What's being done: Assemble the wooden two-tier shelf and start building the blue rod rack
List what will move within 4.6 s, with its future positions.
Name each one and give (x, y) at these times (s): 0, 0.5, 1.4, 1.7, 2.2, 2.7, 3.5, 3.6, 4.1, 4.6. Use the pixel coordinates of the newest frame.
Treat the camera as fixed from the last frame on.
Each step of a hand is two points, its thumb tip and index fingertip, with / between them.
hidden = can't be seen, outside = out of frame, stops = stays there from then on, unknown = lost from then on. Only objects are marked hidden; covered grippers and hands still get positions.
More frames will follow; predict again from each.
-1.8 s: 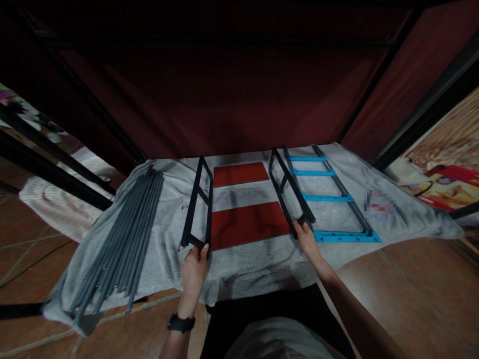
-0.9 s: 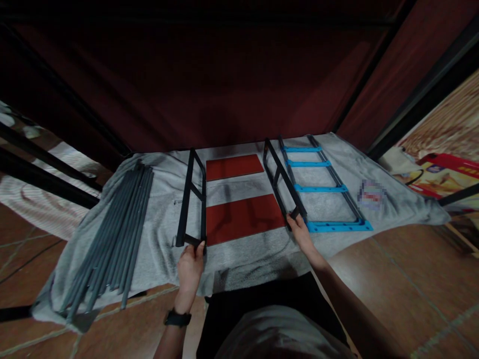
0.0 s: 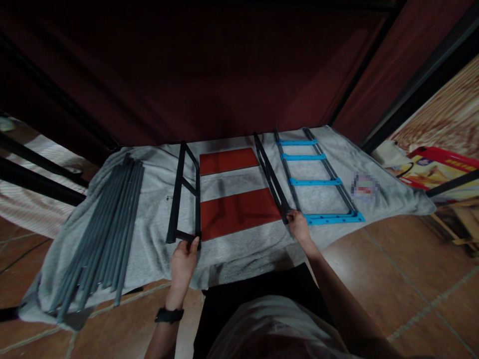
black metal side frame: (188, 188) (188, 188) (190, 187) (190, 187) (188, 190) (199, 188) (182, 188) stops
left hand: (196, 239)/(195, 242) (195, 245)/(192, 243) (273, 224)/(276, 214) (209, 252)/(210, 246) (198, 246)/(197, 244) (198, 238)/(194, 240) (194, 236)/(196, 237) stops

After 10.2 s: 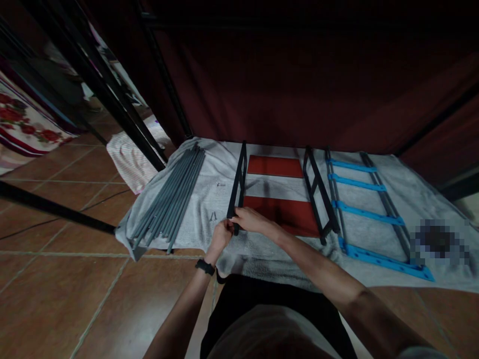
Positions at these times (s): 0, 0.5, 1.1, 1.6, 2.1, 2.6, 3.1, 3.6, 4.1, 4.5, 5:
right hand: (231, 220)/(232, 220) (232, 220)/(233, 221) (233, 221)/(233, 221) (233, 221)/(234, 222) (234, 221)/(235, 222) (237, 222)/(236, 222) (246, 230)/(240, 222) (337, 242)/(330, 237) (330, 236)/(326, 236) stops

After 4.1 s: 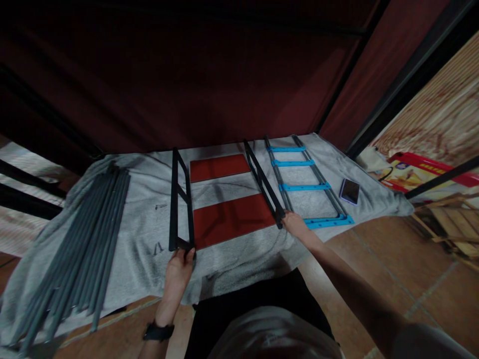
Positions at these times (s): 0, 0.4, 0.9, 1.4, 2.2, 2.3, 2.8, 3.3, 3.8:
left hand: (192, 250)/(192, 253) (191, 250)/(191, 251) (191, 250)/(191, 251) (191, 250)/(191, 251) (184, 256)/(188, 255) (185, 256)/(189, 256) (185, 256)/(189, 254) (184, 258)/(189, 257) (192, 246)/(193, 243)
right hand: (283, 220)/(281, 221) (283, 221)/(280, 221) (283, 221)/(281, 224) (283, 222)/(280, 220) (283, 222)/(283, 224) (284, 222)/(284, 224) (284, 222)/(283, 223) (284, 223)/(283, 224) (243, 215)/(237, 212)

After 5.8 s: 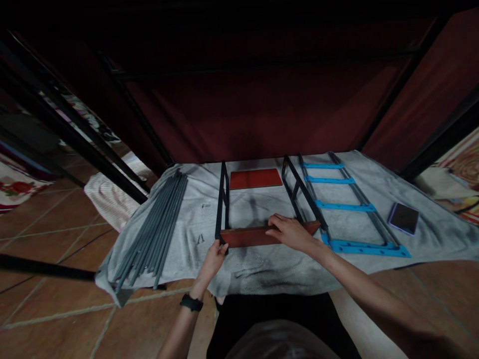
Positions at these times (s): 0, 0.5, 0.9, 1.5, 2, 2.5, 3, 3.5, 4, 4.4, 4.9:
left hand: (226, 244)/(226, 243) (229, 240)/(220, 227) (230, 237)/(223, 220) (230, 234)/(226, 226) (229, 234)/(226, 226) (229, 234)/(226, 227) (230, 235)/(227, 228) (230, 235)/(227, 224) (229, 235)/(214, 222) (228, 236)/(216, 223) (203, 250)/(202, 238)
right hand: (268, 231)/(269, 229) (268, 230)/(269, 227) (268, 231)/(268, 228) (310, 223)/(309, 208) (318, 228)/(318, 212) (316, 225)/(313, 212) (317, 226)/(314, 211) (312, 227)/(308, 211) (307, 228)/(301, 218) stops

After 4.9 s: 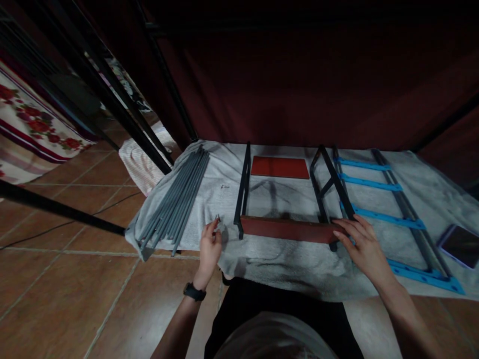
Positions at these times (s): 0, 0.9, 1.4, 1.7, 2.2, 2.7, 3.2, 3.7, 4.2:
small dark screw: (219, 219) (218, 218) (227, 217) (228, 217) (231, 216) (234, 217) (234, 215) hidden hidden
left hand: (220, 230)/(220, 218) (217, 218)/(217, 218) (227, 216)/(226, 217) unknown

